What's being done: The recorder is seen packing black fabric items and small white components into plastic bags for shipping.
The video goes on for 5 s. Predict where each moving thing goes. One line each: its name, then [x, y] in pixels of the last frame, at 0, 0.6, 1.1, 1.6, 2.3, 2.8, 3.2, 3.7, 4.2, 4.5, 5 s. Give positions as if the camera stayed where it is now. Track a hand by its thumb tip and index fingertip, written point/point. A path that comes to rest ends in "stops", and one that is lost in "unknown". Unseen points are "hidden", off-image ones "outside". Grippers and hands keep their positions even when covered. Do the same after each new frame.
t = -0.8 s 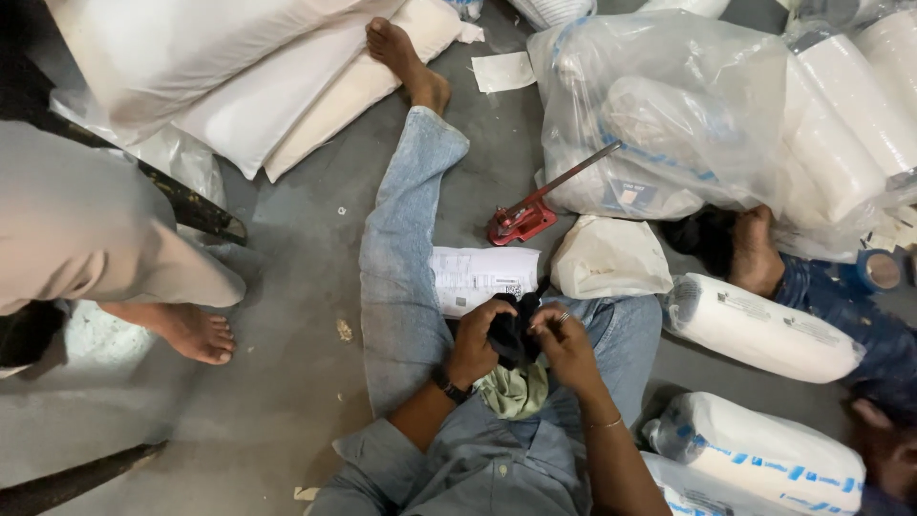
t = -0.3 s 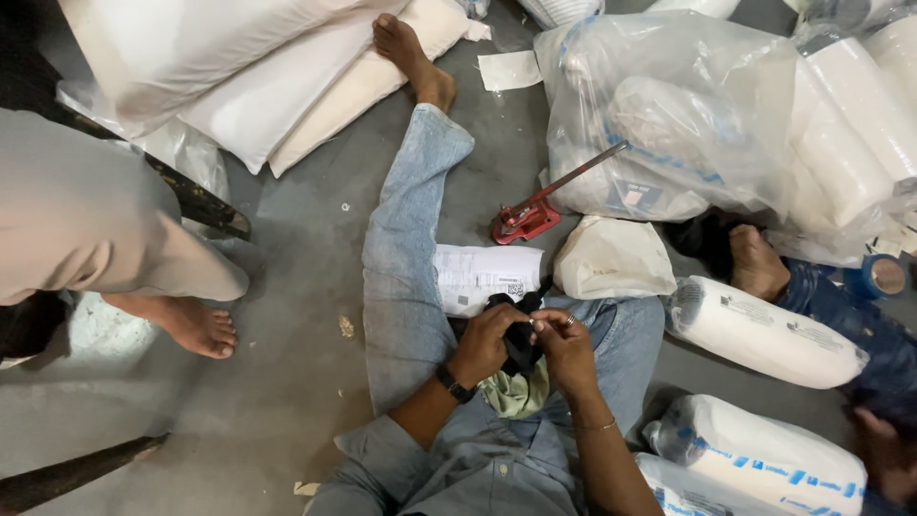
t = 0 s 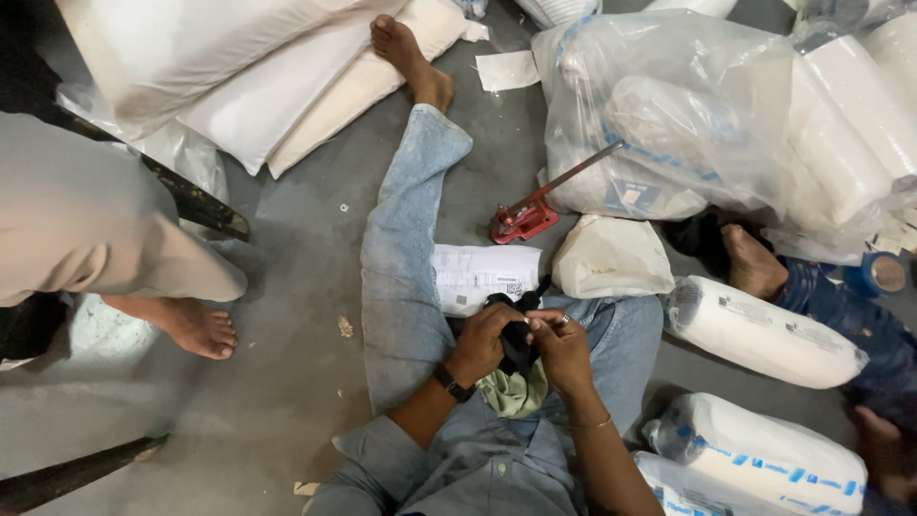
black fabric item: [516, 338] [517, 336] [515, 337] [513, 334] [503, 311] [523, 308] [504, 280] [481, 259] [542, 296] [513, 292] [513, 290]
left hand: [498, 331]/[520, 317] [503, 326]/[517, 308] [501, 329]/[511, 310] [518, 327]/[513, 314] [509, 315]/[510, 306] [476, 300]/[474, 299] [433, 244]/[437, 249] [392, 222]/[388, 213] [475, 312]/[482, 272] [529, 325]/[525, 279] [530, 323]/[526, 319]
right hand: [534, 321]/[528, 316] [528, 325]/[523, 316] [525, 322]/[520, 313] [523, 328]/[525, 324] [527, 319]/[523, 293] [567, 310]/[570, 290] [559, 310]/[568, 302] [596, 314]/[592, 305] [626, 305]/[624, 278] [535, 326]/[535, 309] [551, 326]/[541, 318]

